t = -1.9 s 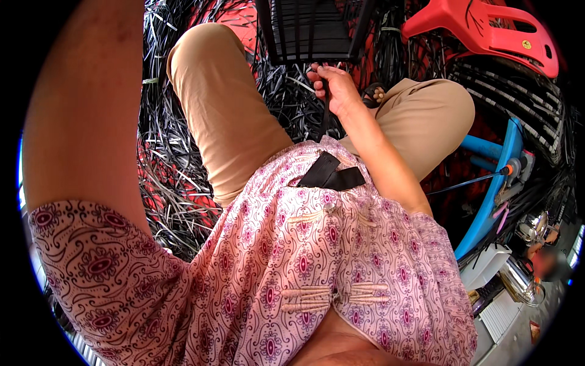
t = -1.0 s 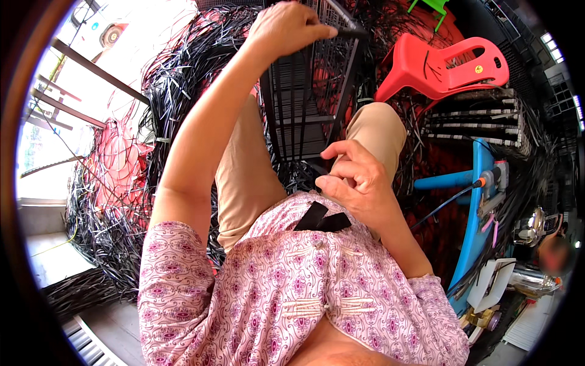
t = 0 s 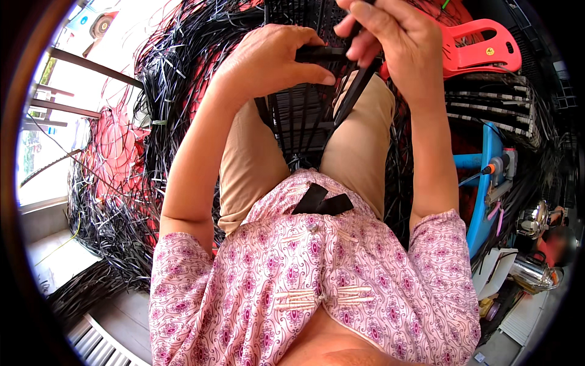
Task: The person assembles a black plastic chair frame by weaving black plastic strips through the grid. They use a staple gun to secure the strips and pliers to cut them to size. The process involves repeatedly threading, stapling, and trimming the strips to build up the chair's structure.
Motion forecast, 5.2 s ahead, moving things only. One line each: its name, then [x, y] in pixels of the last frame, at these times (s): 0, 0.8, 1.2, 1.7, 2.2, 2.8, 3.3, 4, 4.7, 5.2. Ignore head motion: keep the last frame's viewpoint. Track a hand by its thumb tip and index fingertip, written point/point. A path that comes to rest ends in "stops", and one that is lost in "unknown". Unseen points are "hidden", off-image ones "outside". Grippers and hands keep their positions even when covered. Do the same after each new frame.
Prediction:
black woven chair frame: [306, 91] [315, 91] [316, 95] [316, 107] [312, 94] [309, 97] [311, 100] [315, 96] [313, 94] [308, 96]
black plastic strip: [352, 38] [326, 32] hidden hidden hidden [327, 81] [346, 86] [328, 50] [352, 62] [340, 61]
left hand: [324, 75]/[314, 44] [338, 66]/[317, 45] [340, 69]/[322, 47] [345, 72]/[333, 47] [331, 71]/[322, 55] [333, 71]/[329, 64] [340, 69]/[334, 50] [341, 67]/[330, 41] [339, 68]/[338, 54] [334, 72]/[337, 60]
right hand: [356, 7]/[343, 11] outside [312, 4]/[311, 8] [308, 18]/[312, 20] outside [329, 87]/[329, 85] [355, 68]/[344, 86] [332, 33]/[334, 27] [372, 78]/[369, 72] [352, 65]/[355, 59]

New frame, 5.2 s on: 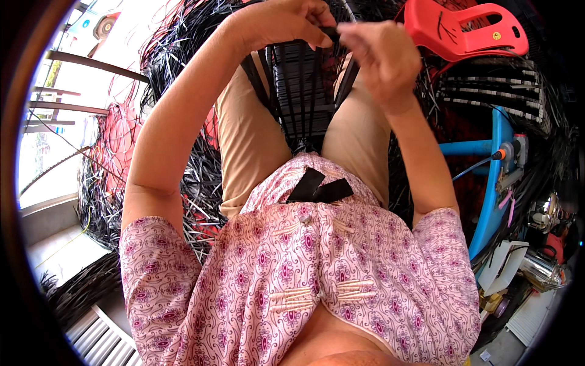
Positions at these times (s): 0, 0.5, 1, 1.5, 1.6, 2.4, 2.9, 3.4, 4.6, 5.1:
black woven chair frame: [302, 73] [304, 72] [313, 78] [308, 73] [308, 74] [330, 52] [338, 46] [334, 45] [305, 69] [299, 70]
black plastic strip: [331, 35] [325, 23] [335, 31] [343, 34] [344, 34] [332, 34] [329, 30] [324, 31] [331, 27] [328, 27]
gray and red pneumatic staple gun: [514, 154] [514, 154] [514, 154] [514, 154] [514, 154] [514, 154] [514, 154] [515, 148] [367, 118] [353, 112]
left hand: [327, 47]/[331, 37] [327, 44]/[312, 29] [336, 44]/[336, 21] [331, 46]/[337, 33] [332, 46]/[341, 33] [332, 37]/[332, 31] [320, 24]/[321, 22] [318, 24]/[317, 23] [334, 20]/[321, 24] [332, 18]/[320, 24]
right hand: [342, 35]/[344, 29] outside [319, 12]/[316, 9] [383, 3]/outside [373, 38]/[374, 35] [286, 125]/[294, 121] [505, 138]/[515, 143] [507, 138]/[511, 145] [367, 137]/[387, 95] [352, 135]/[369, 90]

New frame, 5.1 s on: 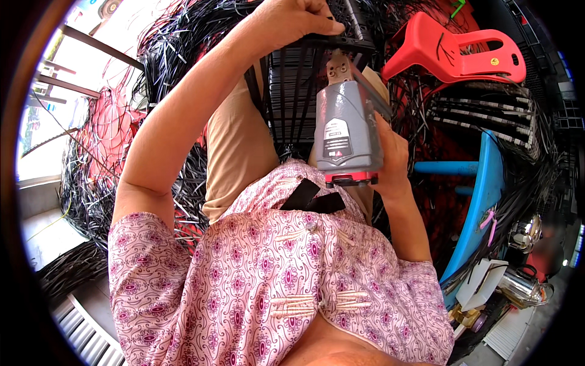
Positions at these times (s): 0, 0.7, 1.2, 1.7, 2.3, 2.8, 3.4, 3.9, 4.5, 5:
black woven chair frame: [297, 78] [293, 81] [319, 56] [326, 62] [327, 64] [336, 69] [301, 76] stops
black plastic strip: [333, 38] [333, 40] [327, 43] [321, 47] [307, 53] hidden hidden hidden [332, 59] [330, 56]
gray and red pneumatic staple gun: [347, 126] [340, 122] [497, 156] [506, 179] stops
pink-handled cutting pliers: [490, 221] [490, 221] [490, 221] [490, 221] [487, 215] [512, 233] [414, 156] [405, 151] [368, 69] [370, 61]
left hand: [338, 30]/[325, 34] [336, 28]/[324, 32] [314, 33]/[304, 29] [314, 43]/[312, 35] [303, 44]/[313, 41] [309, 47]/[330, 41] [379, 125]/[385, 106] [362, 117]/[359, 87] [329, 64]/[328, 55] [327, 72]/[330, 65]
right hand: [343, 149]/[366, 106] [342, 140]/[358, 108] [444, 143]/[459, 136] [496, 156]/[500, 161] [484, 212]/[490, 217] [509, 234]/[511, 232] [409, 186]/[396, 127] [373, 165]/[375, 110] [368, 81]/[386, 43] [372, 68]/[385, 38]

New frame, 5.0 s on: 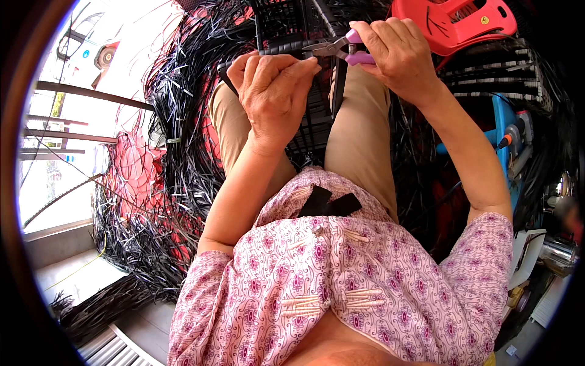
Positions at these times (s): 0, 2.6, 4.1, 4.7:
black woven chair frame: [311, 87] [278, 57] [294, 110] [295, 109]
black plastic strip: hidden [332, 177] [328, 33] [305, 26]
pink-handled cutting pliers: [343, 49] [524, 218] stops
left hand: [313, 72]/[312, 64] outside [318, 82]/[306, 61] [330, 79]/[303, 66]
right hand: [357, 57]/[358, 25] [315, 150]/[316, 165] [318, 17]/[315, 17] outside

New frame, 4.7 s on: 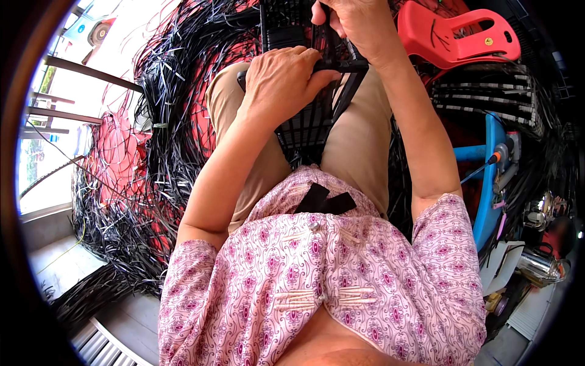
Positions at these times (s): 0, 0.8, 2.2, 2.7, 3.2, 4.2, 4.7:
black woven chair frame: [306, 99] [311, 97] [306, 100] [301, 104] [302, 107] [315, 75] [291, 77]
black plastic strip: [327, 27] [323, 48] [338, 65] [335, 109] [328, 61] [331, 15] outside
gray and red pneumatic staple gun: [507, 154] [507, 154] [507, 154] [507, 154] [507, 154] [506, 150] [517, 174]
left hand: [338, 76]/[313, 62] [335, 76]/[312, 61] [323, 77]/[328, 58] [322, 83]/[333, 66] [334, 71]/[310, 58] [310, 6]/[291, 7] [331, 14]/[297, 18]
right hand: outside/[310, 1] [297, 6]/[304, 10] [358, 7]/outside [333, 96]/[326, 90] [322, 50]/[323, 45] [501, 138]/[504, 154] [517, 164]/[526, 163]

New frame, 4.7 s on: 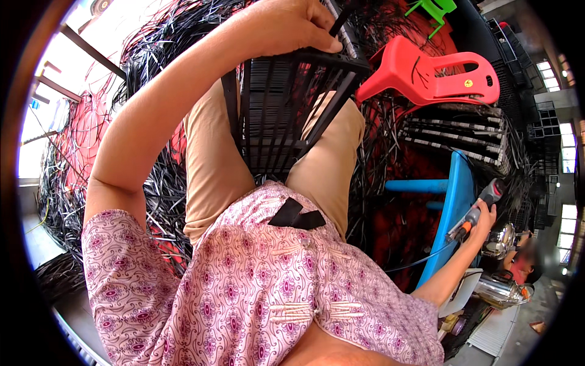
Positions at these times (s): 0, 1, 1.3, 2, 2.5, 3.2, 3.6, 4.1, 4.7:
black woven chair frame: [283, 96] [271, 107] [269, 108] [267, 108] [267, 108] [267, 111] [305, 97] [320, 90] [328, 94]
black plastic strip: [342, 20] [347, 18] [346, 16] [345, 16] [343, 16] [336, 23] [319, 21] [297, 20] [297, 34]
gray and red pneumatic staple gun: [480, 209] [349, 153] [350, 147] [348, 146] [347, 146] [352, 149] [449, 188] [472, 177] [468, 184]
left hand: [334, 45]/[303, 42] [338, 48]/[315, 42] [337, 49]/[313, 43] [337, 50]/[313, 43] [336, 50]/[312, 44] [334, 48]/[311, 44] [316, 65]/[315, 45] [304, 56]/[312, 43] [306, 57]/[312, 53]
right hand: [480, 200]/[490, 199] [357, 170]/[376, 131] [367, 167]/[377, 126] [355, 177]/[372, 128] [354, 177]/[372, 127] [352, 175]/[382, 133] [443, 190]/[449, 175] [477, 166]/[474, 166] [464, 172]/[473, 175]

